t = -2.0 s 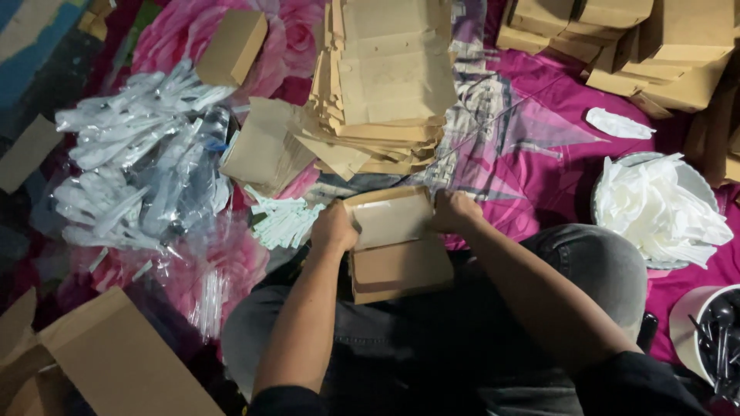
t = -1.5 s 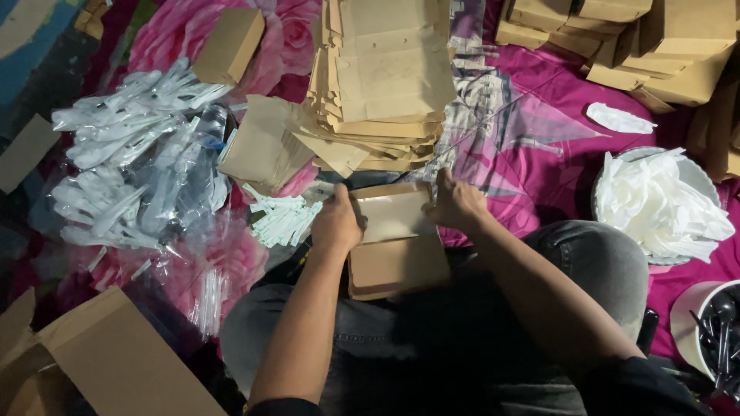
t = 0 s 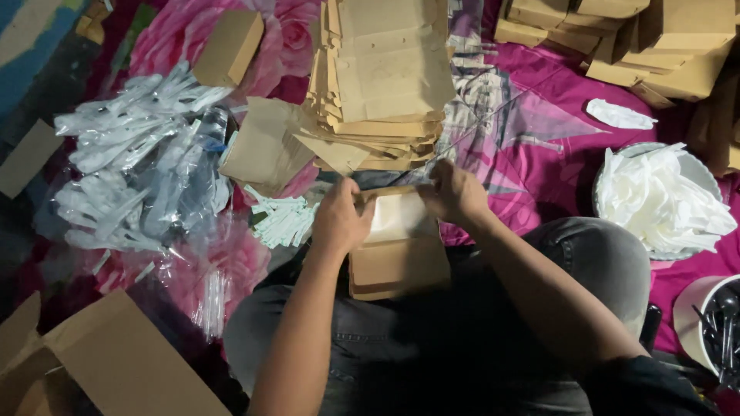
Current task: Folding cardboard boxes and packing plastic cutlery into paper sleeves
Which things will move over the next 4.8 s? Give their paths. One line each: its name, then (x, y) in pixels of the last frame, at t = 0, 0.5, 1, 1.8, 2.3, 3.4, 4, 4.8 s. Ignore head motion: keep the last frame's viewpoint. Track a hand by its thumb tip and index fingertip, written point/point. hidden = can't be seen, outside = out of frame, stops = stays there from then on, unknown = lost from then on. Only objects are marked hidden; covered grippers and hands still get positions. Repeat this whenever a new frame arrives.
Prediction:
black plastic spork: hidden hidden hidden hidden hidden hidden outside (716, 194)
left hand: (373, 205)/(356, 197) (376, 198)/(378, 213) (386, 204)/(384, 221) (373, 206)/(366, 214) (344, 186)/(339, 193) unknown
right hand: (421, 191)/(432, 182) (387, 191)/(398, 211) (392, 212)/(385, 202) (403, 199)/(404, 203) (439, 171)/(437, 161) (736, 351)/(733, 322) outside (684, 197)/(695, 200)

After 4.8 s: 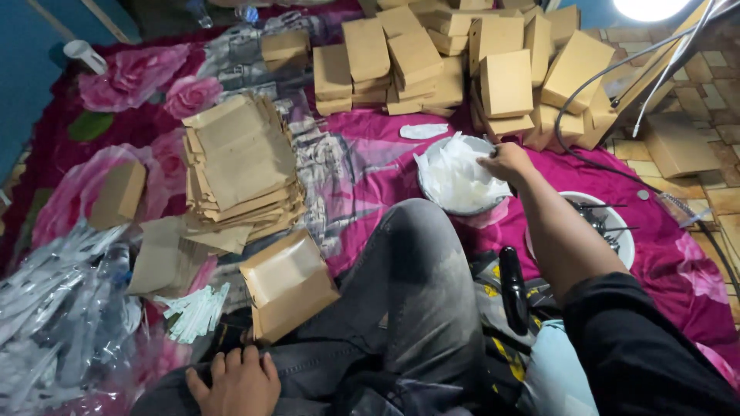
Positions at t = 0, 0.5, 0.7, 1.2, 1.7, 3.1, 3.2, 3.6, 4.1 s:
black plastic spork: (495, 153) (522, 116) (470, 217) (432, 305) (386, 415) (376, 389) (379, 383) (431, 335) (506, 272)
white paper napkin sleeve: hidden (486, 141) (434, 246) (340, 409) outside (306, 412) (308, 406) (359, 357) (447, 287)
left hand: (267, 360)/(260, 362) (273, 351)/(266, 335) (330, 347)/(330, 329) (327, 406)/(337, 342) outside/(332, 378) (271, 412)/(280, 411) (268, 407)/(275, 403) (311, 350)/(316, 342) (400, 286)/(404, 281)
right hand: (478, 162)/(490, 162) (499, 128)/(506, 139) (443, 231)/(450, 230) outside outside outside/(374, 405) outside/(375, 399) (412, 357)/(419, 357) (482, 283)/(487, 286)

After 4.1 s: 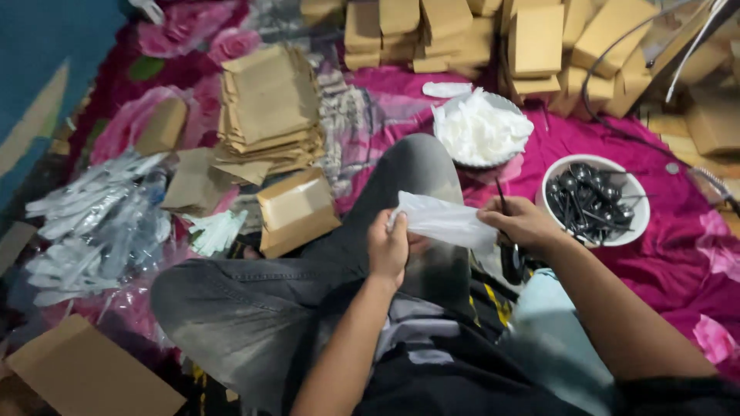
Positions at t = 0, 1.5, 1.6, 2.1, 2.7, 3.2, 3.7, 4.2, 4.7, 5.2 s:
black plastic spork: (504, 210) (510, 201) (511, 202) (504, 205) (491, 213) (504, 207) (487, 213) (481, 211) (485, 206) (535, 177)
white paper napkin sleeve: (445, 221) (442, 217) (442, 216) (439, 216) (433, 216) (437, 216) (431, 218) (420, 216) stops
left hand: (400, 215)/(406, 213) (394, 231)/(401, 211) (394, 231)/(399, 208) (395, 232)/(395, 206) (400, 234)/(396, 205) (403, 236)/(394, 205) (401, 238)/(393, 209) (467, 242)/(472, 204) (474, 247)/(475, 216) (473, 249)/(476, 221)
right hand: (479, 219)/(484, 222) (483, 210)/(486, 208) (484, 210)/(487, 207) (478, 207)/(481, 211) (472, 205)/(472, 214) (480, 199)/(480, 210) (468, 205)/(467, 212) (469, 205)/(465, 213) (469, 205)/(467, 210) (526, 169)/(528, 166)

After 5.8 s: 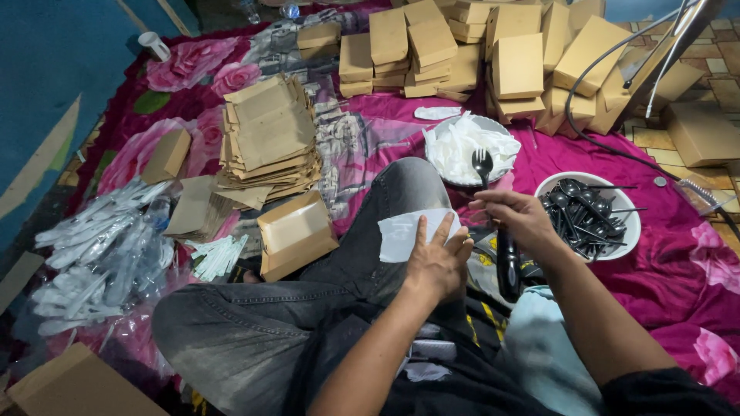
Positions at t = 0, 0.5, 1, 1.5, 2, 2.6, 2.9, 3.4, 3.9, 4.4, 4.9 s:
black plastic spork: (483, 177) (451, 194) (451, 197) (452, 198) (453, 197) (455, 198) (454, 199) (451, 218) (437, 223) (442, 216) (442, 230)
left hand: (465, 268)/(471, 241) (464, 266)/(471, 232) (460, 265)/(469, 237) (460, 268)/(460, 236) (460, 269)/(462, 236) (454, 261)/(455, 240) (454, 262)/(455, 240) (447, 275)/(454, 248) (455, 280)/(455, 247) (453, 284)/(457, 248) (454, 285)/(458, 259)
right hand: (488, 204)/(477, 192) (474, 215)/(465, 200) (475, 217)/(467, 207) (474, 217)/(466, 208) (476, 215)/(466, 208) (475, 212)/(469, 202) (474, 211)/(468, 203) (473, 221)/(468, 216) (462, 227)/(457, 220) (459, 220)/(451, 216) (464, 233)/(456, 227)

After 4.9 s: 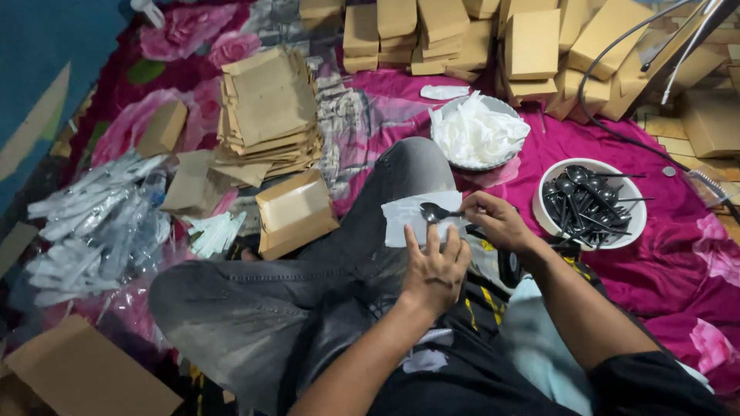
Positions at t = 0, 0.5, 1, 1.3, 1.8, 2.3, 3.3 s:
white paper napkin sleeve: (421, 220) (423, 219) (424, 221) (425, 222) (427, 220) (426, 216) (438, 218)
left hand: (456, 269)/(461, 243) (450, 263)/(458, 241) (401, 217)/(387, 223) (398, 221)/(386, 224) (399, 217)/(388, 220) (404, 219)/(391, 211) (409, 227)/(402, 215)

